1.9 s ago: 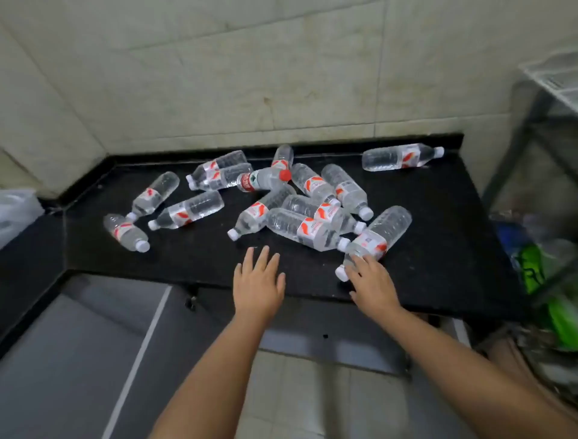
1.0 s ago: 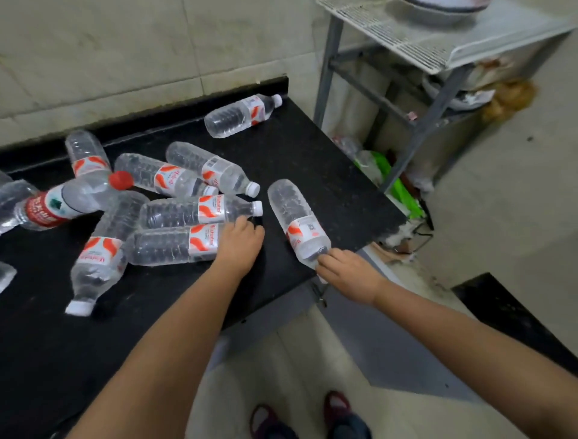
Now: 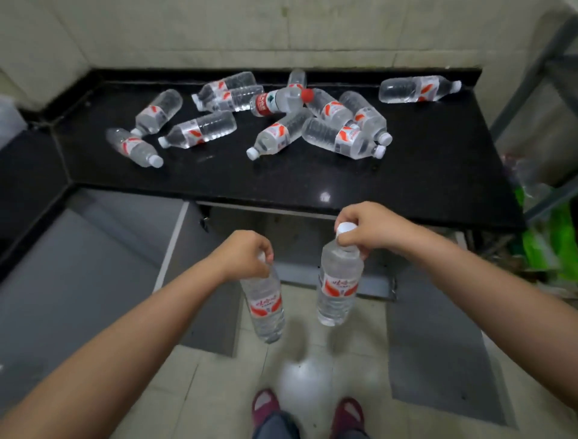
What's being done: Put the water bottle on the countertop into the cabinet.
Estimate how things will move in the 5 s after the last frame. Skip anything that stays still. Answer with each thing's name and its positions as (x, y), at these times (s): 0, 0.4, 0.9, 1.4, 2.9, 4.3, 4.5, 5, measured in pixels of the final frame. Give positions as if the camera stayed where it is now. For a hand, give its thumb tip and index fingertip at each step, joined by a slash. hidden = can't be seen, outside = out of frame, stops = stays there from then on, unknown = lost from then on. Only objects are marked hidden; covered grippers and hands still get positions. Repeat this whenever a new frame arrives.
clear water bottle with white cap: (264, 300) (256, 276) (260, 263) (248, 245) (247, 238) stops
clear water bottle with white cap: (340, 279) (291, 272) (277, 264) (261, 246) (257, 235) stops
clear water bottle with white cap: (279, 134) (279, 134) hidden hidden hidden (281, 131) (281, 131) (270, 152)
clear water bottle with white cap: (342, 139) (342, 139) hidden hidden hidden (341, 141) (341, 140) (338, 156)
left hand: (265, 267)/(270, 261) (250, 268)/(260, 261) (253, 256)/(258, 250) (246, 235)/(246, 228) (247, 251)/(247, 240) (259, 152)/(255, 149) (261, 152)/(254, 149) (247, 180)/(244, 173)
right hand: (339, 242)/(339, 239) (292, 278)/(293, 267) (278, 257)/(278, 250) (258, 238)/(260, 233) (261, 250)/(264, 238) (367, 159)/(375, 145) (369, 157)/(375, 145) (355, 195)/(358, 183)

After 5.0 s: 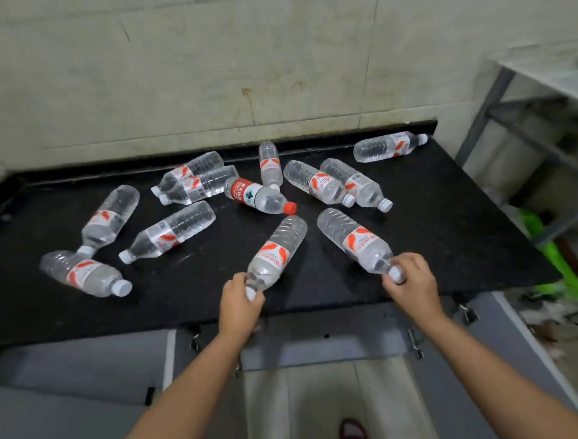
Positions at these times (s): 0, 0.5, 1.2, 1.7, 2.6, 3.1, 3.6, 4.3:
clear water bottle with white cap: (276, 253) (254, 405) (278, 374) (274, 343) (271, 325) stops
clear water bottle with white cap: (358, 243) (373, 406) (310, 361) (292, 337) (284, 322) (282, 323) (287, 321) (287, 321)
left hand: (257, 294)/(249, 284) (249, 339)/(250, 328) (269, 376)/(269, 361) (269, 333)/(265, 326) (266, 313)/(267, 303) (269, 341)/(265, 328) (278, 362)/(270, 341) (326, 240)/(317, 216)
right hand: (389, 284)/(391, 270) (377, 359)/(374, 350) (311, 362)/(309, 349) (291, 330)/(289, 319) (279, 312)/(280, 305) (283, 323)/(281, 308) (309, 382)/(306, 355) (406, 229)/(411, 211)

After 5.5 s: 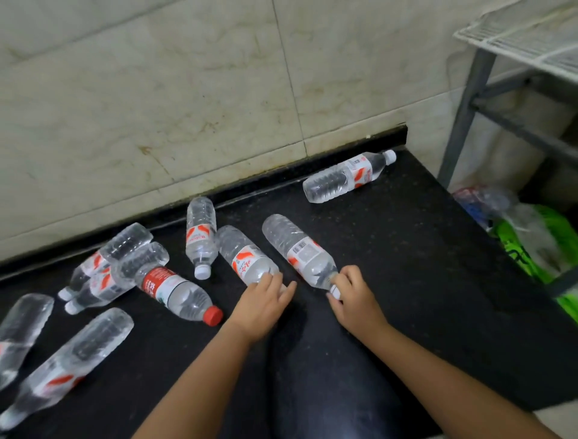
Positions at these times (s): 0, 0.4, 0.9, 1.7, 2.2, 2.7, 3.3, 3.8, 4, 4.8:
clear water bottle with white cap: (248, 260) (249, 321) outside outside (298, 397) (291, 388) (292, 390) (290, 389) (290, 391) (275, 425)
clear water bottle with white cap: (302, 253) (336, 316) outside outside (320, 397) (306, 384) (310, 386) (305, 386) (306, 387) (299, 410)
left hand: (263, 326)/(280, 291) (228, 382)/(232, 341) outside outside (290, 387)/(289, 374) (284, 374)/(287, 360) (293, 373)/(283, 361) (283, 377)/(283, 362) (284, 377)/(283, 360) outside
right hand: (334, 306)/(336, 297) (357, 340)/(354, 322) outside outside (316, 384)/(308, 374) (302, 370)/(294, 364) (307, 372)/(300, 367) (301, 375)/(300, 371) (300, 375)/(299, 372) outside

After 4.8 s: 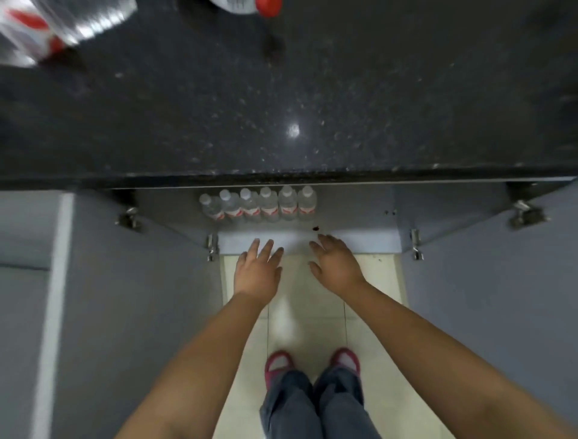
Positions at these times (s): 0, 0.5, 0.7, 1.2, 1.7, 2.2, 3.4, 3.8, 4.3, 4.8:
water bottle with red cap: (244, 5) (244, 5) (244, 5) (244, 5) (244, 5) (244, 5) outside (339, 425) outside (345, 282)
clear water bottle with white cap: outside outside outside outside outside outside outside outside outside (384, 267)
left hand: (279, 262)/(278, 241) (257, 257)/(251, 211) (284, 158)/(273, 101) outside (376, 23)/outside (339, 22)/outside (234, 72)/(264, 4) (313, 215)/(262, 93) (317, 355)/(312, 339) (325, 271)/(324, 266)
right hand: (309, 260)/(310, 237) (341, 265)/(352, 215) (420, 198)/(432, 141) outside outside outside outside unknown

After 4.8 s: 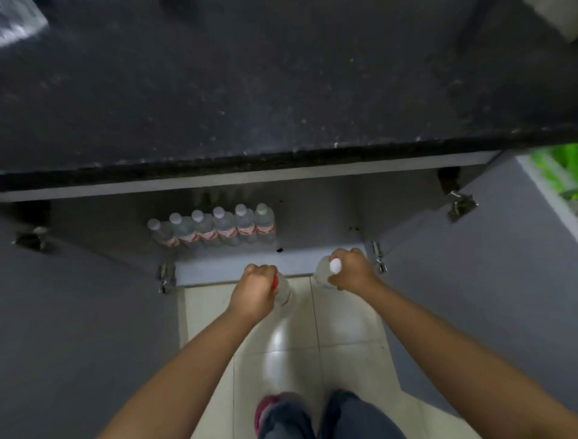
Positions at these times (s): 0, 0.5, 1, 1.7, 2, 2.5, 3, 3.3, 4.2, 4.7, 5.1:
water bottle with red cap: (281, 291) (287, 234) (285, 229) (287, 229) (287, 226) (279, 221) stops
clear water bottle with white cap: (328, 272) (315, 241) (306, 231) (304, 226) (304, 225) (306, 216) stops
clear water bottle with white cap: outside outside outside outside outside outside outside outside outside outside (22, 50)
left hand: (270, 284)/(270, 279) (282, 224)/(282, 221) (284, 211)/(282, 209) (281, 213)/(282, 193) (283, 226)/(284, 202) (272, 265)/(274, 244) (124, 381)/(122, 296) unknown
right hand: (332, 282)/(330, 265) (311, 226)/(320, 223) (303, 210)/(315, 206) (300, 204)/(312, 201) (299, 207)/(313, 203) (300, 259)/(302, 242) (229, 313)/(242, 246) unknown

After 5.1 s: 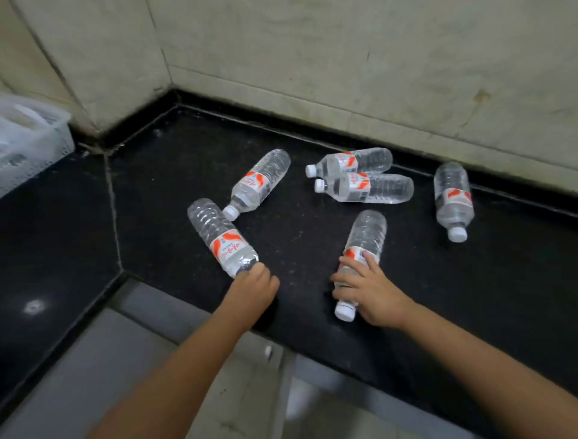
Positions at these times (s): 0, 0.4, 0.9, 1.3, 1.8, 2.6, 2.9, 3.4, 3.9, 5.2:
clear water bottle with white cap: (225, 241) (226, 250) (265, 339) outside outside (454, 438) (460, 409) (456, 402) (454, 403) hidden
clear water bottle with white cap: (360, 262) (376, 268) (422, 323) outside outside outside (478, 418) (475, 413) (473, 411) outside
left hand: (254, 295)/(253, 302) (239, 341)/(251, 317) (286, 436)/(304, 413) outside outside (461, 431)/(453, 417) (468, 402)/(462, 389) (467, 392)/(459, 379) (469, 393)/(461, 378) outside
right hand: (367, 315)/(343, 303) (383, 341)/(395, 317) (465, 395)/(468, 381) outside outside outside/(481, 431) (486, 412)/(480, 400) (482, 403)/(480, 400) (482, 402)/(478, 384) outside

